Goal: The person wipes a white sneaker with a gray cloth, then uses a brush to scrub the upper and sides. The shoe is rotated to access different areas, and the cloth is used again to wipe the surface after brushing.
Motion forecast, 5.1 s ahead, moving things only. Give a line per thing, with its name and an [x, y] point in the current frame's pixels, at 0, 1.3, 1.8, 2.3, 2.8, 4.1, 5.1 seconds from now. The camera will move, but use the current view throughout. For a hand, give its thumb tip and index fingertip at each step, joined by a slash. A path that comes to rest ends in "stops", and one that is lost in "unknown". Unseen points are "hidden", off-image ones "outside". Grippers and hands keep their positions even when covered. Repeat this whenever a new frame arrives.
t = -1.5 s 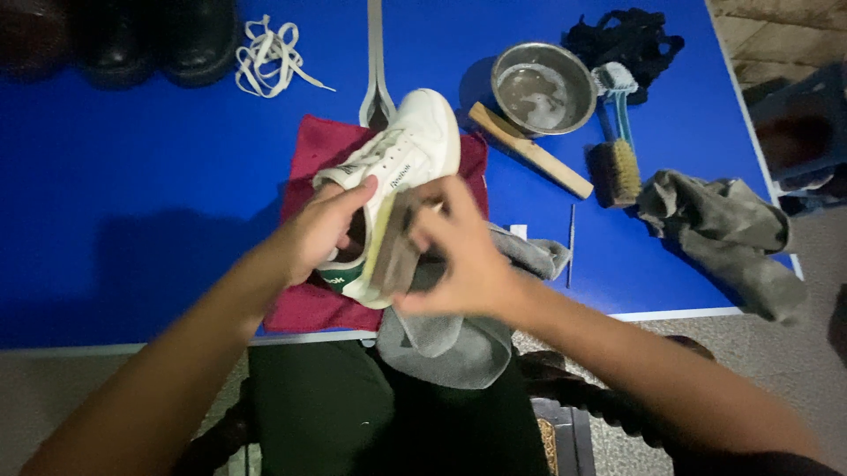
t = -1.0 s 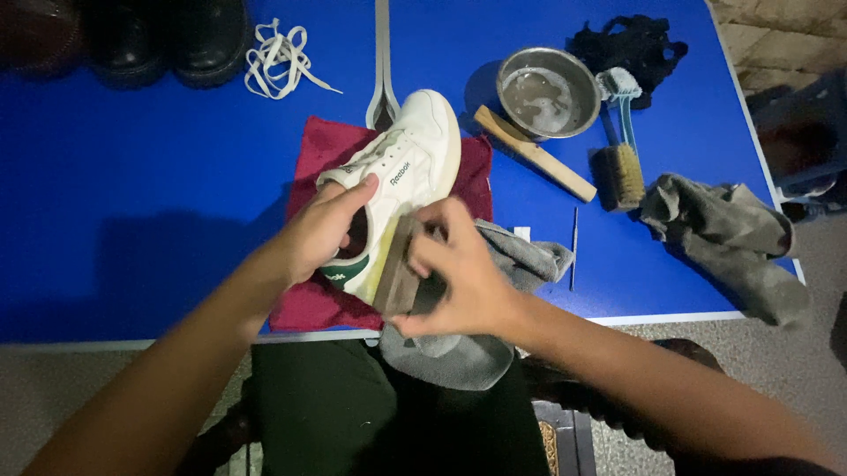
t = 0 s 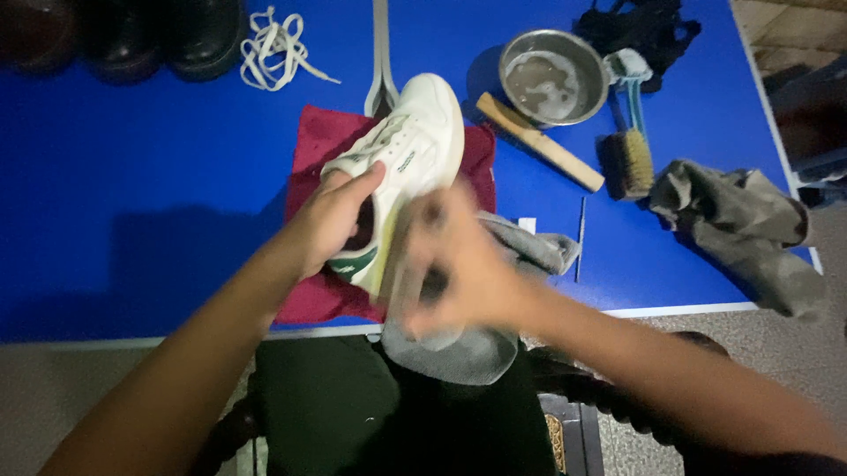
dark wooden block brush with yellow bristles: [401, 251] [425, 183] [424, 217] [417, 218] [440, 141] [424, 169] [414, 260]
left hand: [396, 165]/[378, 185] [350, 121]/[390, 169] [352, 123]/[392, 160] [356, 135]/[378, 162] [378, 160]/[401, 153] [374, 145]/[386, 172] [358, 151]/[375, 163]
right hand: [393, 290]/[432, 224] [410, 242]/[463, 203] [416, 270]/[458, 232] [413, 273]/[449, 221] [435, 185]/[478, 134] [410, 208]/[464, 161] [408, 286]/[458, 251]

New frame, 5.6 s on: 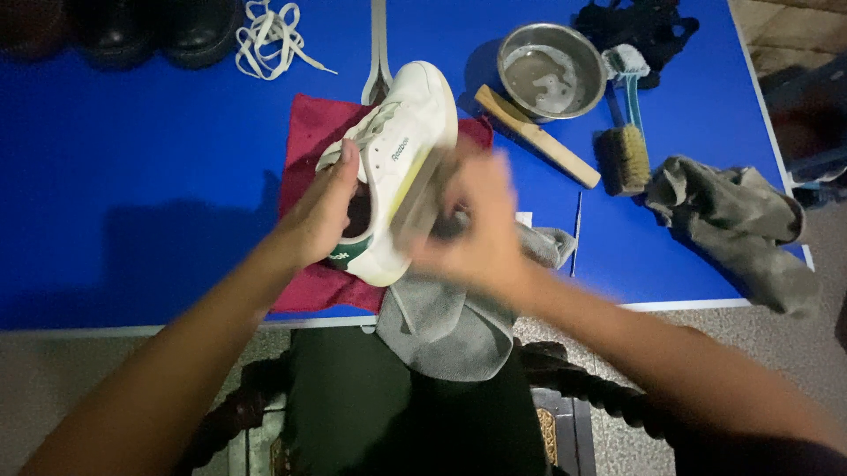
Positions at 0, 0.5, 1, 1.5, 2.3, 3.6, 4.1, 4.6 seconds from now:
dark wooden block brush with yellow bristles: [421, 198] [414, 153] [421, 147] [415, 114] [424, 147] [403, 236] [435, 211] [451, 218]
left hand: [347, 139]/[360, 153] [347, 141]/[353, 156] [347, 148]/[361, 158] [368, 143]/[384, 173] [343, 151]/[362, 178] [342, 155]/[358, 191] [360, 275]/[366, 257] [383, 248]/[392, 219]
right hand: [390, 254]/[449, 219] [392, 235]/[435, 169] [395, 218]/[447, 171] [390, 157]/[442, 110] [402, 206]/[460, 166] [380, 308]/[420, 236] [428, 263]/[468, 213] [419, 288]/[491, 229]

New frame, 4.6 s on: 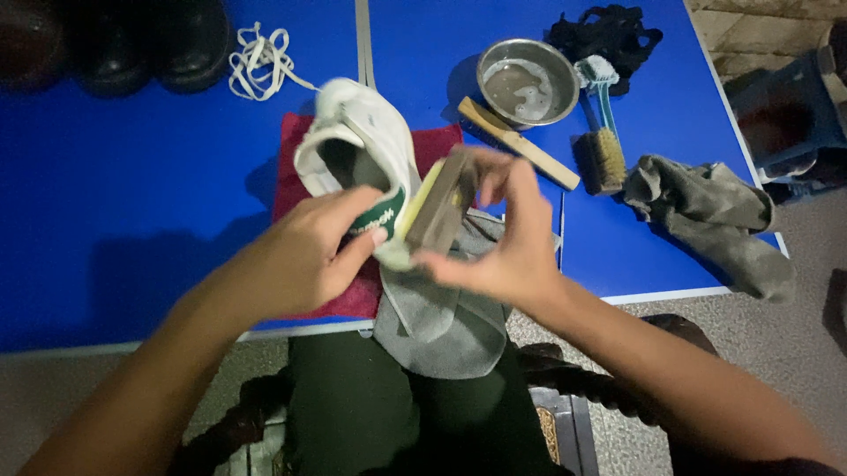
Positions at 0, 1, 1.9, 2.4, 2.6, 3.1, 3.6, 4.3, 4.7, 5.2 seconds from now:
white sneaker with green heel: [363, 161] [375, 137] [365, 153] [359, 155] [357, 156] [360, 162] [350, 169] [351, 171] [362, 164] [367, 204]
dark wooden block brush with yellow bristles: [437, 205] [419, 234] [423, 223] [416, 240] [418, 213] [409, 211] [386, 196] [381, 154] [398, 165] [403, 158]
left hand: [375, 239]/[382, 211] [382, 223]/[396, 212] [377, 261]/[404, 227] [367, 268]/[388, 222] [366, 265]/[386, 221] [369, 257]/[381, 229] [361, 230]/[384, 215] [347, 220]/[328, 226] [351, 192]/[317, 117] [352, 204]/[350, 152]
right hand: [410, 272]/[475, 214] [418, 268]/[469, 195] [417, 273]/[457, 225] [414, 285]/[452, 222] [405, 282]/[446, 224] [403, 269]/[436, 200] [401, 247]/[405, 173] [391, 211]/[409, 144] [401, 229]/[423, 161] [398, 224]/[431, 148]

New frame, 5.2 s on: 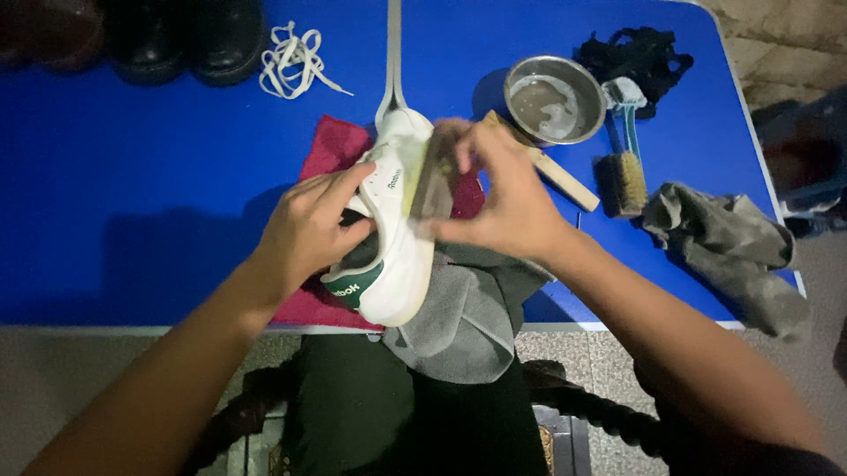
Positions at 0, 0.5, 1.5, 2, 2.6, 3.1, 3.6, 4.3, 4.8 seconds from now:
white sneaker with green heel: [388, 216] [396, 220] [397, 227] [399, 225] [401, 227] [385, 219] [394, 216] [396, 220] [394, 223]
dark wooden block brush with yellow bristles: [430, 177] [426, 214] [421, 200] [432, 185] [433, 186] [420, 271] [435, 231] [454, 144] [458, 170]
left hand: [373, 214]/[377, 164] [392, 234]/[398, 188] [402, 248]/[396, 199] [405, 247]/[400, 196] [382, 239]/[397, 206] [360, 236]/[351, 237] [376, 248]/[368, 242] [372, 248]/[361, 246] [376, 242]/[363, 244]
right hand: [419, 240]/[459, 170] [425, 262]/[462, 196] [408, 225]/[451, 167] [426, 220]/[459, 170] [434, 222]/[460, 168] [426, 310]/[462, 253] [436, 275]/[474, 219] [442, 219]/[464, 159] [448, 245]/[465, 184]

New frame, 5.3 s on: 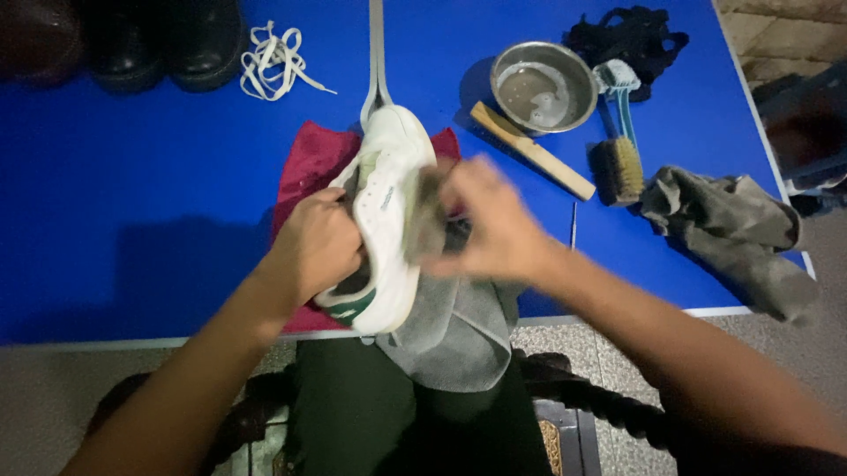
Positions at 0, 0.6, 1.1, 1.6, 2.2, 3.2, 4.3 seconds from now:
white sneaker with green heel: [379, 218] [390, 220] [386, 220] [384, 226] [320, 230] [320, 205] [334, 209]
dark wooden block brush with yellow bristles: [425, 214] [471, 165] [464, 178] [481, 201] [436, 242] [450, 182] [416, 258]
left hand: [362, 237]/[350, 241] [374, 250]/[373, 234] [362, 308]/[366, 312] [379, 236]/[339, 266] [382, 215]/[354, 253] [377, 180]/[358, 226] [380, 216]/[372, 209]
right hand: [423, 274]/[446, 216] [450, 196]/[518, 165] [454, 208]/[508, 173] [479, 261]/[548, 193] [417, 315]/[483, 251] [411, 265]/[484, 223] [407, 292]/[448, 236]

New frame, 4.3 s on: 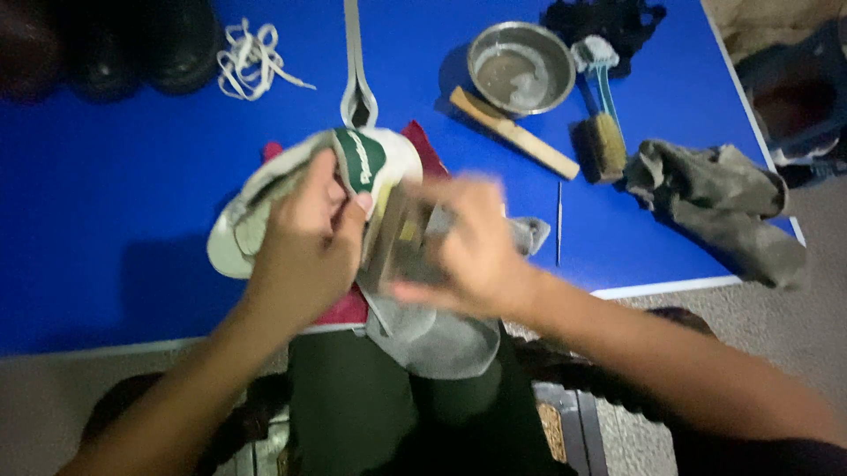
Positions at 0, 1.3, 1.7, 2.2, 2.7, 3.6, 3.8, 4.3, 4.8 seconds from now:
white sneaker with green heel: [315, 196] [318, 204] [312, 181] [323, 185] [347, 167] [329, 188] [333, 193] [333, 190] [346, 191]
dark wooden block brush with yellow bristles: [397, 239] [403, 253] [437, 181] [442, 203] [464, 164] [418, 246] [422, 225] [414, 214] [409, 219]
left hand: [361, 201]/[353, 194] [364, 214]/[366, 192] [368, 218]/[373, 201] [376, 234]/[389, 189] [364, 233]/[376, 224] [388, 254]/[376, 268] [366, 269]/[365, 276] [364, 272]/[352, 276] [354, 274]/[351, 268]
right hand: [391, 274]/[426, 216] [393, 286]/[437, 238] [416, 272]/[489, 209] [423, 264]/[496, 208] [467, 225]/[527, 153] [425, 291]/[456, 222] [421, 280]/[458, 219] [414, 289]/[448, 226] [409, 280]/[445, 222]

